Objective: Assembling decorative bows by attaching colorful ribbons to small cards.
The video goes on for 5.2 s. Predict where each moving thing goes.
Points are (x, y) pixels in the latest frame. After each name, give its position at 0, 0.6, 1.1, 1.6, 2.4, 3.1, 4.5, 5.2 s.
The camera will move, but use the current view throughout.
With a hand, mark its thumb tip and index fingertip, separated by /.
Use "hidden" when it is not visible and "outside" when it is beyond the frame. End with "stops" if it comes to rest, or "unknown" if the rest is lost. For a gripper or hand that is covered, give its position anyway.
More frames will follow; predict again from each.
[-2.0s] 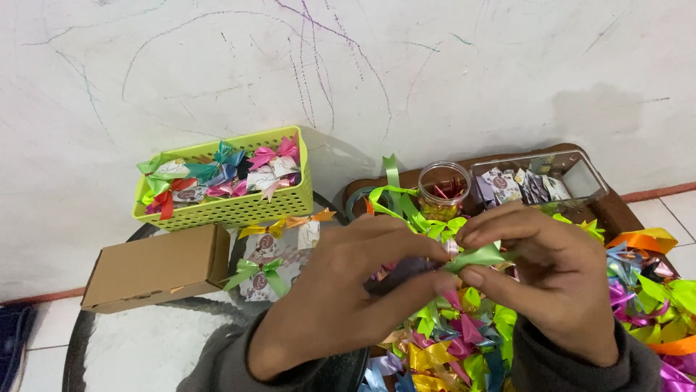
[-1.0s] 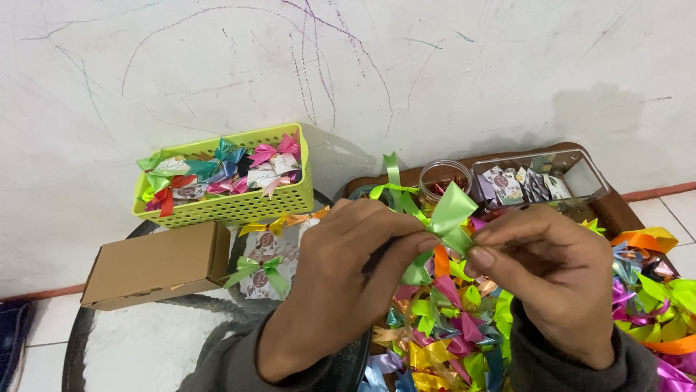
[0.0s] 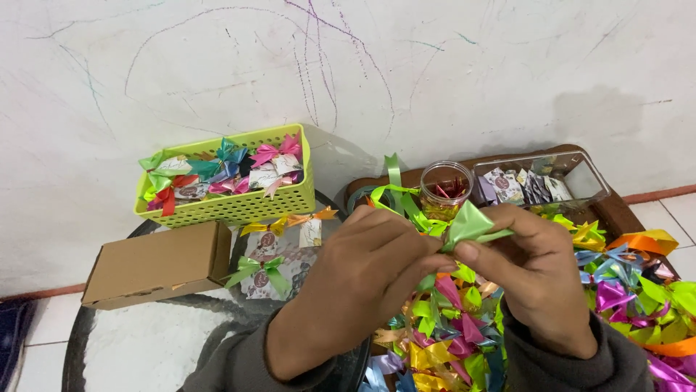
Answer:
light green ribbon bow: (461, 235) (457, 232) (469, 231) (481, 224) (485, 225) (483, 227) (471, 236) (453, 229)
small floral printed card: hidden hidden hidden (455, 221) (463, 226) (461, 228) (511, 242) hidden
left hand: (447, 267)/(439, 251) (437, 244)/(439, 241) (434, 247)/(441, 237) (437, 231)/(453, 213) (444, 240)/(451, 229) (443, 238)/(453, 218) (448, 246)/(454, 237) (429, 235)/(435, 225)
right hand: (462, 247)/(464, 237) (463, 244)/(471, 239) (452, 249)/(455, 237) (461, 239)/(467, 234) (467, 240)/(472, 212) (463, 242)/(467, 232) (469, 254)/(488, 237) (446, 242)/(452, 239)

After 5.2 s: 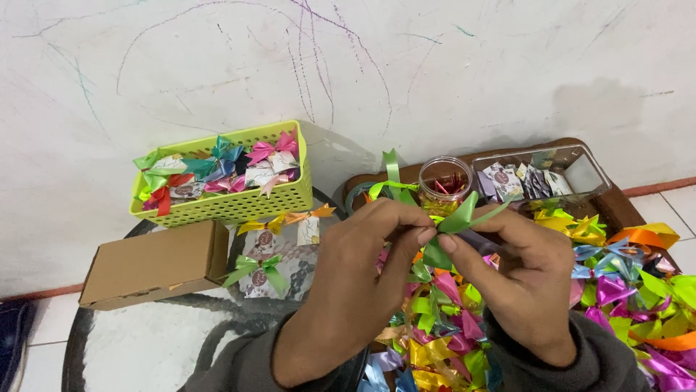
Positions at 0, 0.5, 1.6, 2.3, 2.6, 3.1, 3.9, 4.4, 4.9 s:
light green ribbon bow: (450, 226) (452, 230) (458, 230) (446, 231) (445, 233) (448, 240) (454, 235) (445, 243) (443, 238)
small floral printed card: hidden hidden (487, 252) (478, 248) hidden hidden (485, 251) (466, 265) (465, 250)
left hand: (426, 233)/(431, 223) (425, 229)/(425, 228) (439, 233)/(443, 231) (426, 235)/(429, 228) (428, 235)/(431, 232) (427, 235)/(438, 235) (448, 256)/(440, 238) (434, 257)/(427, 244) (431, 251)/(426, 240)
right hand: (443, 239)/(450, 237) (443, 233)/(448, 234) (449, 240)/(463, 244) (443, 242)/(444, 231) (447, 243)/(449, 225) (461, 238)/(452, 223) (454, 241)/(451, 232) (460, 243)/(459, 229) (437, 266)/(444, 243)

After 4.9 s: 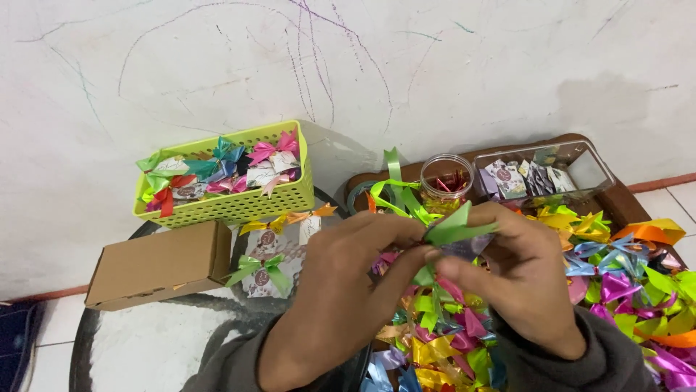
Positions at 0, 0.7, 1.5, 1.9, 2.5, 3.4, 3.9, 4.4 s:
light green ribbon bow: (443, 236) (440, 240) (436, 243) (438, 242) (432, 239) (435, 232) (426, 230) (425, 225)
small floral printed card: (465, 248) (470, 245) (472, 241) (475, 237) (468, 236) (468, 233) (453, 234) (450, 230)
left hand: (430, 250)/(425, 238) (432, 249)/(432, 249) (430, 250)/(422, 263) (426, 244)/(430, 247) (425, 235)/(420, 250) (430, 237)/(427, 242) (423, 232)/(421, 243) (425, 231)/(418, 241)
right hand: (437, 264)/(444, 241) (436, 259)/(446, 237) (436, 253)/(446, 240) (441, 247)/(447, 232) (432, 253)/(437, 237) (432, 241)/(434, 235) (448, 236)/(446, 219) (449, 231)/(451, 207)

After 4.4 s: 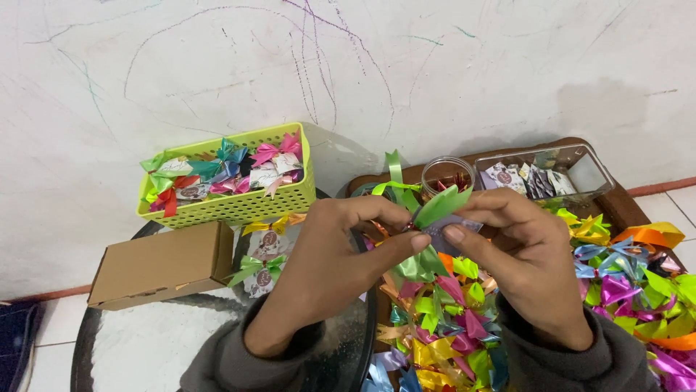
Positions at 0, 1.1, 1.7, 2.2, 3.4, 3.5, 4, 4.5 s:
light green ribbon bow: (427, 226) (457, 261) (453, 229) (446, 228) (448, 242) (448, 243) (457, 246) (475, 228)
small floral printed card: (452, 232) (466, 221) (472, 229) (478, 237) (488, 239) (487, 239) (495, 239) (466, 216)
left hand: (428, 232)/(421, 242) (416, 219)/(415, 200) (417, 227)/(415, 214) (427, 236)/(423, 226) (427, 250)/(432, 237) (426, 251)/(433, 250) (434, 243)/(440, 246) (440, 250)/(432, 237)
right hand: (451, 233)/(453, 209) (482, 246)/(482, 242) (475, 236)/(503, 215) (468, 238)/(476, 221) (457, 252)/(481, 221) (455, 252)/(480, 222) (461, 253)/(474, 229) (469, 235)/(485, 218)

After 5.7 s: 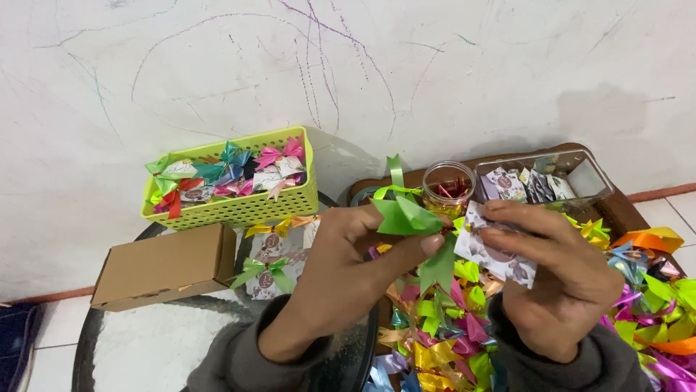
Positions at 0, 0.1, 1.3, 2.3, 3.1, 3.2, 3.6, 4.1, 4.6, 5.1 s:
light green ribbon bow: (424, 231) (427, 233) (437, 241) (465, 204) (463, 207) (459, 208) (444, 206) (441, 214) (461, 233) (452, 237)
small floral printed card: (497, 248) (496, 248) (484, 252) (492, 231) (478, 236) (480, 235) (494, 221) (502, 215) (513, 224) (515, 236)
left hand: (439, 239)/(446, 241) (439, 241)/(444, 248) (437, 246)/(433, 263) (439, 245)/(449, 219) (433, 234)/(437, 220) (431, 233)/(440, 221) (419, 221)/(431, 212) (423, 222)/(437, 209) (441, 245)/(455, 227) (446, 243)/(458, 244)
right hand: (505, 274)/(495, 232) (514, 270)/(499, 238) (476, 257)/(486, 226) (486, 231)/(513, 218) (468, 239)/(492, 227) (468, 236)/(492, 222) (499, 228)/(516, 217) (514, 211)/(507, 196) (497, 216)/(509, 208) (479, 222)/(496, 224)

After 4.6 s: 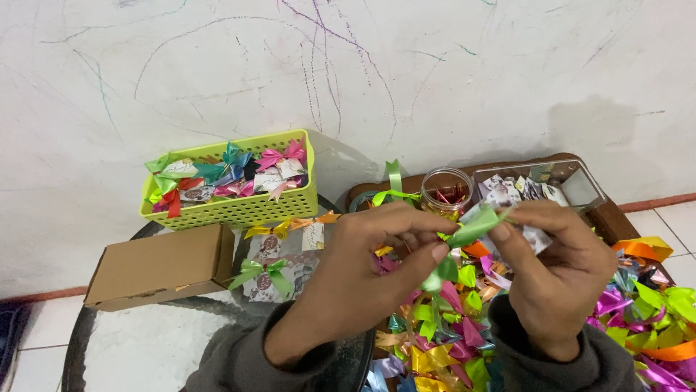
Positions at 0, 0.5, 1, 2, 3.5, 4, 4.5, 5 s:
light green ribbon bow: (463, 236) (455, 240) (445, 229) (444, 210) (458, 217) (451, 230) (449, 260) (431, 241)
small floral printed card: (513, 229) (515, 240) (510, 257) (525, 223) (474, 243) (502, 247) (511, 267) (498, 263)
left hand: (446, 247)/(459, 230) (452, 245)/(462, 246) (435, 235)/(434, 229) (434, 216)/(435, 214) (426, 247)/(435, 228) (423, 238)/(436, 224) (432, 249)/(436, 244) (446, 264)/(447, 220)
right hand: (498, 220)/(509, 213) (480, 226)/(497, 228) (480, 238)/(487, 243) (523, 215)/(520, 208) (473, 251)/(486, 230) (494, 249)/(553, 217) (492, 250)/(518, 249) (475, 243)/(507, 250)

